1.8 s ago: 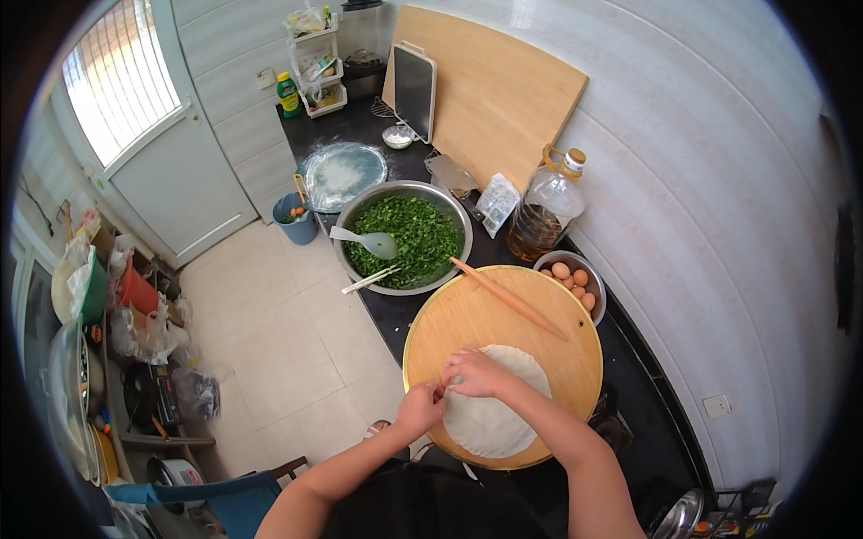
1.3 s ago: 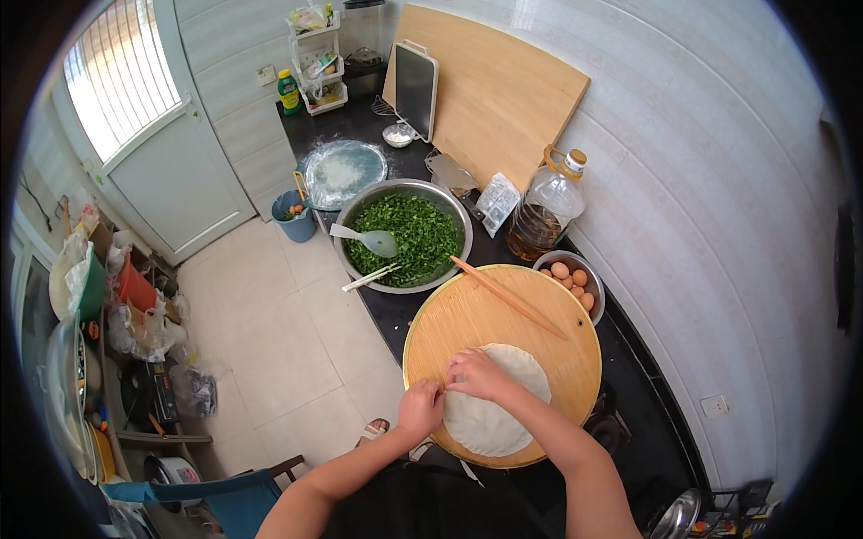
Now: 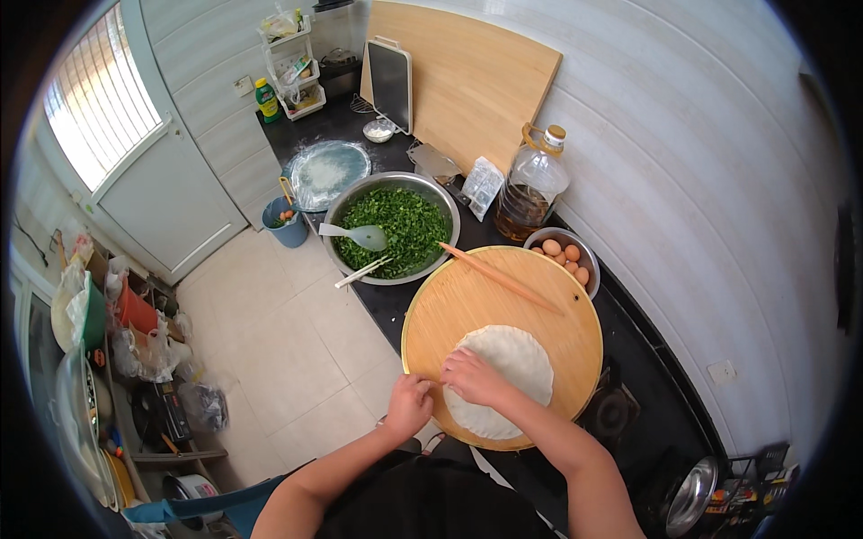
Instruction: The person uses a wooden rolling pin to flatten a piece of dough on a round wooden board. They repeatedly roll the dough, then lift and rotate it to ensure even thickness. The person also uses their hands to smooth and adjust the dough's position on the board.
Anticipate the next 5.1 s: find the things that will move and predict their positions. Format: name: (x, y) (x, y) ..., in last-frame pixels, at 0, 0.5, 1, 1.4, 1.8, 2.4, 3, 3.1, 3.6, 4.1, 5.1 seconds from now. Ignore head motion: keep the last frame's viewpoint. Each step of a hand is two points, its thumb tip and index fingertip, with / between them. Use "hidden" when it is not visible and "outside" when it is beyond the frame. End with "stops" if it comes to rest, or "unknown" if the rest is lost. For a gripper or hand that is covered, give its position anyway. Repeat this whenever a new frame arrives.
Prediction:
left hand: (425, 396)/(435, 386) (441, 398)/(445, 391) (432, 383)/(436, 375) (440, 384)/(444, 381) (444, 386)/(448, 382) (447, 388)/(447, 381) (445, 390)/(448, 379) (443, 395)/(447, 385) (449, 402)/(452, 395) stops
right hand: (451, 384)/(446, 381) (453, 382)/(451, 381) (461, 383)/(456, 377) (475, 408)/(472, 403) (441, 409)/(450, 405) (447, 400)/(454, 400) (444, 408)/(460, 402) (443, 413)/(461, 407) (449, 414)/(468, 410) (455, 413)/(473, 411) (452, 410)/(463, 410)

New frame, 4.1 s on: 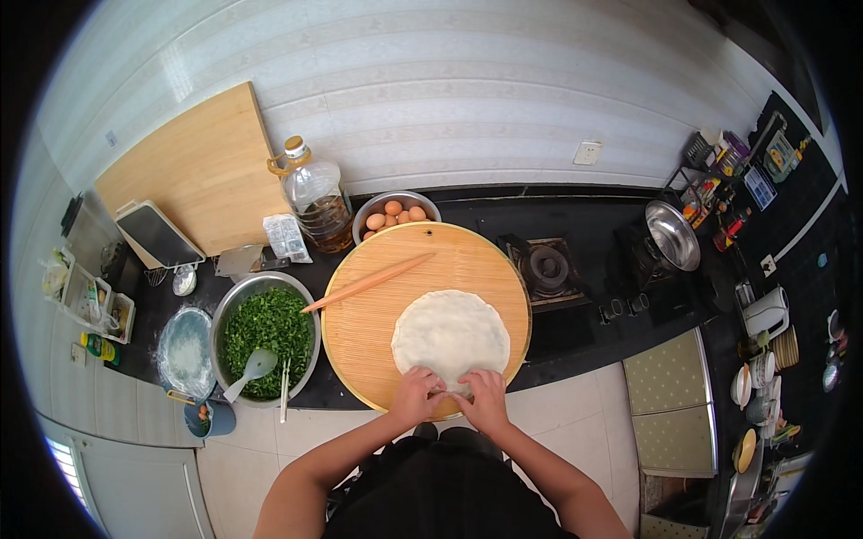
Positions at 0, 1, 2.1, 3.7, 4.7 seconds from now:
left hand: (444, 395)/(440, 389) (444, 392)/(438, 391) (454, 394)/(448, 389) (390, 361)/(381, 348) (421, 308)/(413, 312)
right hand: (455, 396)/(462, 381) (451, 397)/(456, 388) (475, 395)/(488, 376) (505, 347)/(518, 336) (465, 306)/(470, 307)

